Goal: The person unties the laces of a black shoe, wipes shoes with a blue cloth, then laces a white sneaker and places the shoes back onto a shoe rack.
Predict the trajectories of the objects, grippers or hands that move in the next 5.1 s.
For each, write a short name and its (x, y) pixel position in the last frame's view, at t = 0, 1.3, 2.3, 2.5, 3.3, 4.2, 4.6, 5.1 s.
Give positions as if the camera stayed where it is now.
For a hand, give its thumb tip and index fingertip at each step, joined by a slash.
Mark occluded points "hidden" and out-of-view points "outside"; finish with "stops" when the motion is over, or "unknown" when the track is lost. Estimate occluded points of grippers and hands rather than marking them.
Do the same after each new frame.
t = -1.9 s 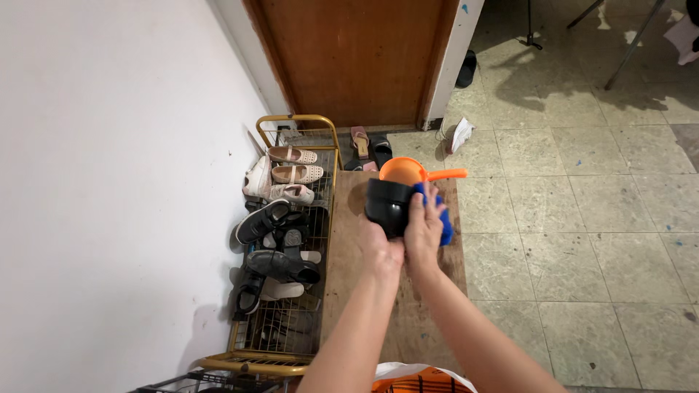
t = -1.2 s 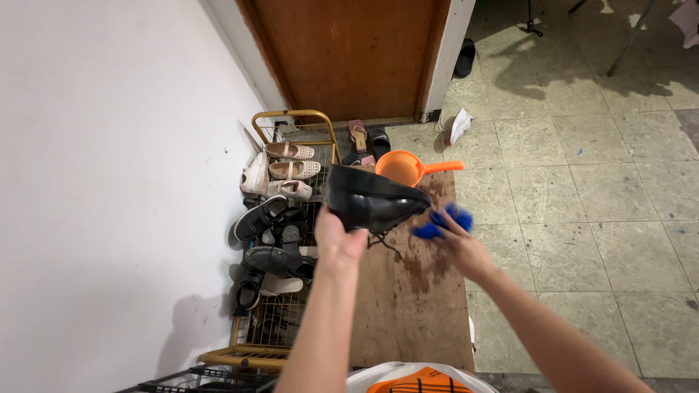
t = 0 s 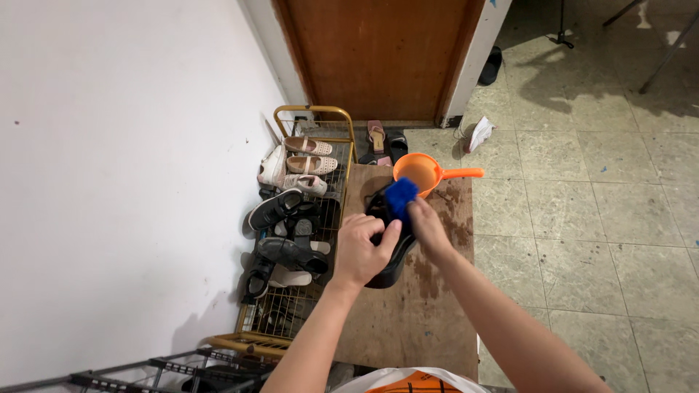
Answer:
black leather lace-up shoe: (388, 240) (382, 208) (393, 219) (411, 214) (383, 251) (397, 238) stops
blue cloth: (401, 199) (420, 204) (438, 176) (371, 208) (431, 220) (411, 198) stops
left hand: (398, 223)/(379, 241) (408, 260)/(386, 265) (383, 244)/(350, 203) (381, 223)/(363, 202) (362, 241)/(359, 213) (384, 237)/(386, 225) (389, 243)/(386, 242) (366, 220)/(368, 224)
right hand: (412, 202)/(401, 203) (403, 222)/(399, 213) (427, 188)/(450, 177) (373, 243)/(373, 225) (440, 250)/(466, 228) (412, 228)/(413, 229) (402, 262)/(408, 263) (436, 230)/(436, 233)

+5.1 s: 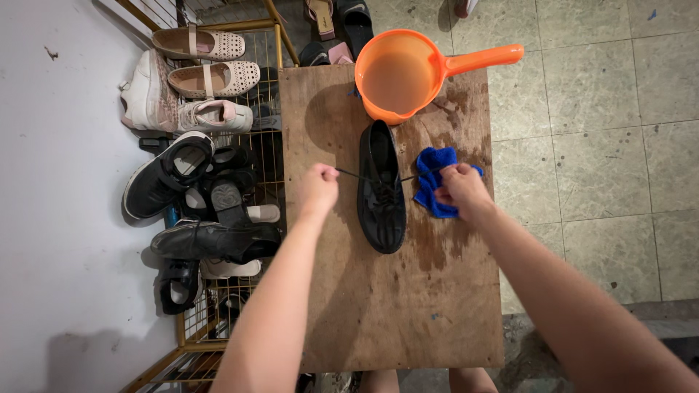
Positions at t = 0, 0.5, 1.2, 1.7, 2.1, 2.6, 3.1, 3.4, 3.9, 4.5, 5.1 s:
black leather lace-up shoe: (381, 188) (381, 190) (381, 190) (379, 187) (369, 184) (370, 184) (371, 187) (368, 191) (364, 188) (369, 181) (372, 183)
left hand: (332, 171)/(335, 174) (310, 186)/(313, 190) (342, 205)/(341, 167) (362, 174)/(364, 172) (348, 181)/(351, 180) (354, 172)/(351, 181) (376, 158)/(373, 162) (381, 152)/(371, 162) (362, 138)/(380, 160) (377, 169)/(381, 163) (375, 181)/(373, 161)
right hand: (444, 168)/(443, 173) (460, 169)/(464, 172) (431, 188)/(429, 155) (392, 175)/(392, 157) (395, 181)/(394, 177) (403, 185)/(409, 181) (405, 157)/(395, 140) (386, 168)/(398, 124) (376, 203)/(376, 186) (405, 209)/(390, 203) (404, 200)/(383, 190)

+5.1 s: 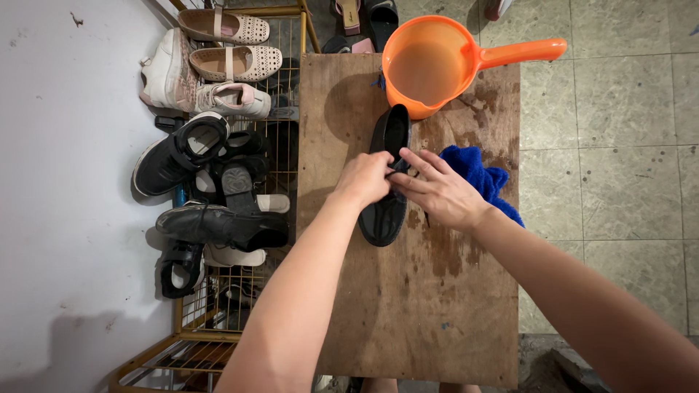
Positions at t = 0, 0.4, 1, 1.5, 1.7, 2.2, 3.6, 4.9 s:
black leather lace-up shoe: (386, 180) (378, 176) (393, 177) (397, 183) (401, 187) (400, 183) (402, 188) outside
left hand: (389, 179)/(388, 160) (372, 168)/(364, 136) (309, 166)/(310, 162) (350, 191)/(343, 158) (393, 183)/(385, 160) (386, 174)/(384, 174) (406, 177)/(399, 162) outside
right hand: (418, 198)/(397, 187) (430, 201)/(399, 181) (488, 172)/(482, 172) (466, 166)/(494, 143) (422, 193)/(429, 170) (427, 181)/(433, 182) (418, 168)/(413, 166) unknown

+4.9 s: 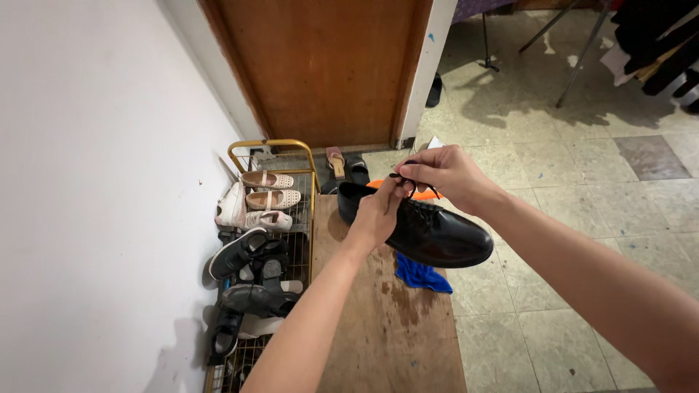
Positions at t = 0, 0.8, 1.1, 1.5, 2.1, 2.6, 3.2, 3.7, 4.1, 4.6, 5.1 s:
black leather lace-up shoe: (421, 229) (413, 228) (406, 230) (407, 233) (406, 230) (411, 268) outside outside outside outside outside
left hand: (398, 189)/(402, 177) (401, 177)/(401, 185) (397, 156)/(407, 171) (401, 165)/(398, 178) (370, 157)/(374, 176) (355, 188)/(348, 195) outside/(330, 391) outside outside outside outside
right hand: (407, 169)/(400, 173) (418, 189)/(417, 179) (418, 178)/(426, 177) (407, 189)/(413, 184) (433, 197)/(431, 200) (410, 261)/(402, 223) (396, 381)/(359, 345) outside/(372, 380) outside outside outside

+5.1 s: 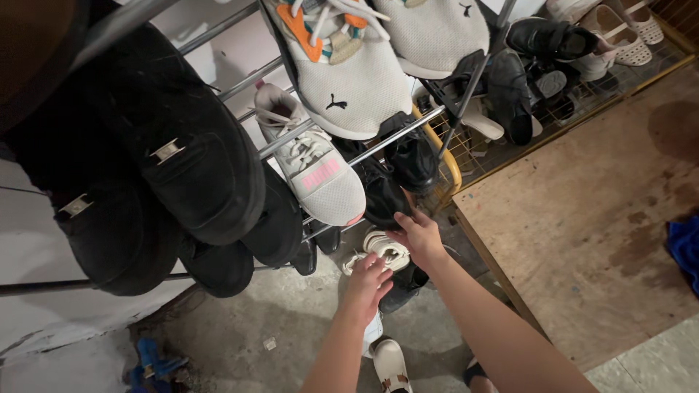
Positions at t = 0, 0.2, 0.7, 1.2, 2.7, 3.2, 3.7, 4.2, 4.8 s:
black leather lace-up shoe: (379, 191) (381, 192) (333, 216) stops
left hand: (381, 263)/(379, 256) (381, 272)/(378, 262) (424, 271)/(425, 263) (571, 283)/(568, 276) outside outside outside outside outside
right hand: (400, 215)/(398, 208) (399, 215)/(397, 207) (512, 258)/(499, 253) outside outside outside outside outside outside

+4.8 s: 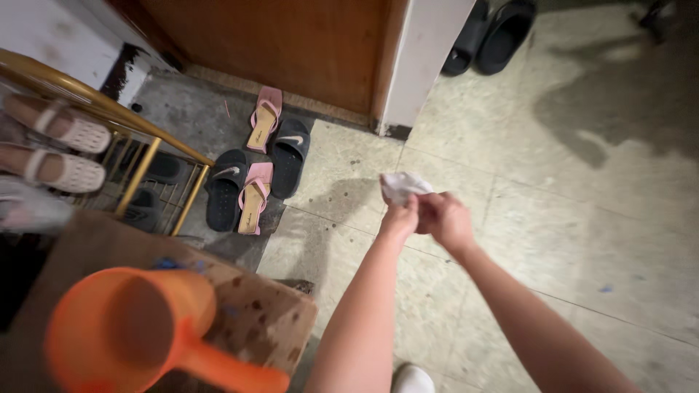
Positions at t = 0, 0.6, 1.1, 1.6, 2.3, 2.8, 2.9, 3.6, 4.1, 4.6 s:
white sneaker with pink strap: (406, 190) (471, 253) outside outside outside outside outside outside outside outside
left hand: (418, 190)/(413, 198) (457, 299)/(436, 253) outside outside outside unknown
right hand: (420, 219)/(420, 200) (524, 273)/(548, 207) outside unknown

